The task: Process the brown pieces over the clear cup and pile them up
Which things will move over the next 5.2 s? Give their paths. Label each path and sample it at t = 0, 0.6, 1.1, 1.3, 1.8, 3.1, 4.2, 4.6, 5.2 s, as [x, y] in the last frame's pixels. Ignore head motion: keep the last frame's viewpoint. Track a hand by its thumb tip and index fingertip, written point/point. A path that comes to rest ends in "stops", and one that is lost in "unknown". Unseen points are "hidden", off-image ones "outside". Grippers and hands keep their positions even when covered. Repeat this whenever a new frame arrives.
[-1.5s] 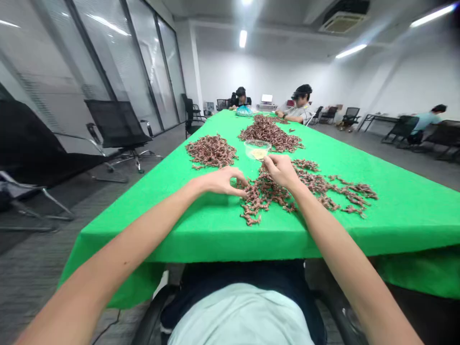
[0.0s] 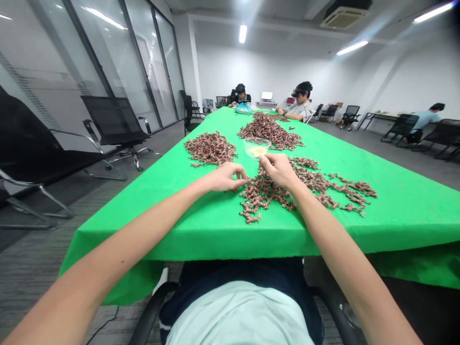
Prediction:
knobbly brown piece: [248, 180] [249, 160] [251, 165] [252, 165] [252, 168] [253, 169] [249, 160] [248, 160] [246, 162]
left hand: [247, 184]/[246, 183] [248, 164]/[247, 160] [249, 169]/[249, 164] [250, 170]/[249, 165] [250, 171]/[250, 166] [249, 173]/[250, 168] [252, 170]/[250, 166] [253, 167]/[250, 165] [250, 173]/[250, 170]
right hand: [259, 156]/[263, 170] [262, 157]/[268, 169] [259, 160]/[270, 172] [259, 160]/[269, 172] [257, 160]/[267, 174] [259, 161]/[268, 174] [264, 153]/[265, 167] [264, 153]/[263, 161] [269, 149]/[268, 163]

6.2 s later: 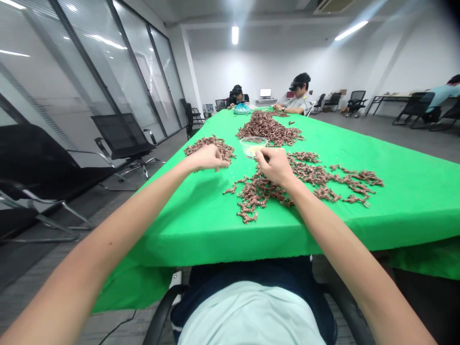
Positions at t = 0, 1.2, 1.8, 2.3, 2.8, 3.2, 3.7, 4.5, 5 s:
small metal clippers: [259, 155] [255, 159] [253, 161] [253, 162] [254, 163] [254, 162] [255, 159] [251, 159] [247, 161]
right hand: [257, 153]/[263, 166] [254, 157]/[265, 166] [251, 158]/[257, 173] [250, 158]/[255, 173] [251, 158]/[262, 173] [252, 158]/[263, 171] [255, 155]/[261, 169] [252, 161]/[254, 162] [249, 162]/[253, 162]

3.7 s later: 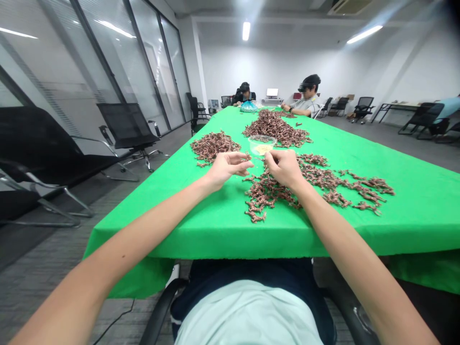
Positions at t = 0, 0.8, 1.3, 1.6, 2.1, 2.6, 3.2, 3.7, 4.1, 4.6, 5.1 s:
small metal clippers: [266, 158] [261, 158] [257, 160] [256, 160] [259, 156] [262, 152] [263, 153] [262, 156] [264, 156] [261, 155] [273, 149]
knobbly brown piece: [247, 157] [248, 156] [248, 158] [247, 159] [246, 157] [247, 157] [253, 156] [252, 157] [241, 167] [223, 126] hidden
left hand: [253, 165]/[250, 161] [252, 160]/[252, 158] [254, 164]/[254, 160] [256, 167]/[252, 161] [255, 165]/[251, 160] [252, 164]/[252, 159] [253, 164]/[257, 157] [253, 163]/[254, 159] [248, 175]/[245, 172] [229, 128]/[223, 126] [219, 126]/[215, 129]
right hand: [266, 154]/[271, 168] [262, 160]/[264, 161] [260, 160]/[263, 161] [259, 158]/[263, 160] [262, 154]/[264, 157] [268, 150]/[267, 154] [269, 150]/[268, 155] [265, 154]/[265, 161] [267, 152]/[267, 160] [263, 153]/[265, 163] [275, 145]/[274, 158]

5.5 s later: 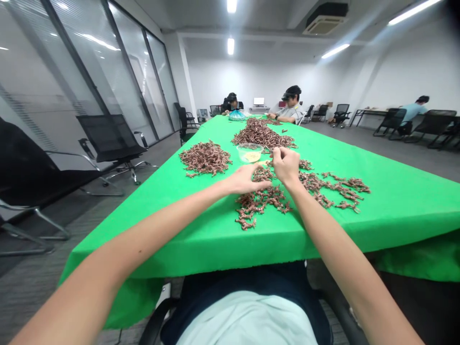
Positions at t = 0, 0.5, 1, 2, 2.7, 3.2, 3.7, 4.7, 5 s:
small metal clippers: [273, 154] [276, 151] [297, 158] [333, 170] [334, 171] [330, 173] [319, 179] [316, 152] [297, 147]
knobbly brown piece: hidden hidden hidden hidden hidden hidden hidden [290, 169] [269, 163]
loose pile of brown pieces: [298, 192] [298, 192] [298, 192] [287, 188] [282, 189] [278, 188] [274, 186] [271, 191] [271, 191]
left hand: [270, 184]/[264, 169] [280, 193]/[271, 178] [278, 197]/[268, 176] [280, 199]/[269, 179] [360, 221]/[327, 186] [319, 209]/[310, 188] [291, 208]/[295, 193] [287, 180]/[288, 178] [267, 169]/[265, 164]

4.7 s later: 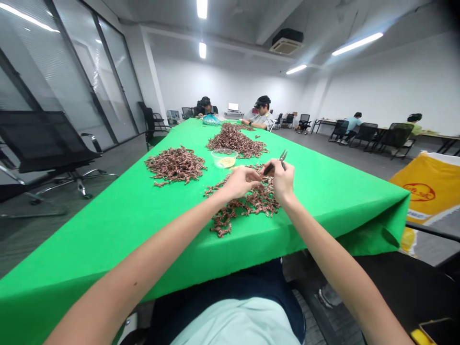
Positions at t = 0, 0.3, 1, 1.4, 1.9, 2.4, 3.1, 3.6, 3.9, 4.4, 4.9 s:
small metal clippers: [282, 159] [267, 154] [229, 162] [230, 162] [233, 162] [234, 162] [237, 164] [229, 164] [220, 167] [216, 172] [216, 172]
knobbly brown piece: [262, 174] [243, 170] [214, 174] [216, 179] [216, 174] [212, 174] [214, 168] [212, 166] stops
left hand: [260, 185]/[261, 182] [241, 175]/[239, 171] [213, 177]/[208, 175] [219, 187]/[216, 177] [215, 180]/[215, 175] [207, 171]/[209, 166] [214, 172]/[212, 167] [217, 176]/[212, 158] [215, 172]/[207, 156] stops
right hand: [272, 159]/[266, 169] [256, 156]/[251, 163] [215, 167]/[219, 171] [213, 172]/[220, 173] [219, 169]/[220, 165] [219, 167]/[221, 168] [222, 163]/[225, 168] [215, 168]/[218, 176] [217, 170]/[218, 181] [218, 170]/[215, 187] [218, 169]/[216, 187]

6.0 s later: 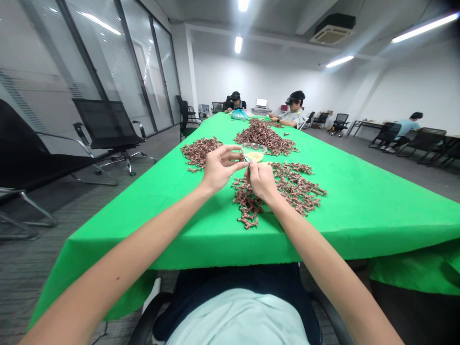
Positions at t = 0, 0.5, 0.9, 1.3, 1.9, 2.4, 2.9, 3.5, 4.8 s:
left hand: [251, 165]/[242, 150] [250, 167]/[242, 153] [249, 165]/[243, 152] [248, 164]/[245, 160] [245, 162]/[243, 160] [247, 162]/[242, 159] [249, 168]/[243, 160] [242, 158]/[244, 161] [248, 168]/[245, 162]
right hand: [250, 157]/[246, 181] [250, 161]/[246, 180] [252, 159]/[247, 180] [251, 160]/[247, 180] [254, 161]/[249, 175] [254, 161]/[253, 171] [252, 161]/[250, 173] [254, 161]/[256, 166] [252, 161]/[257, 168]

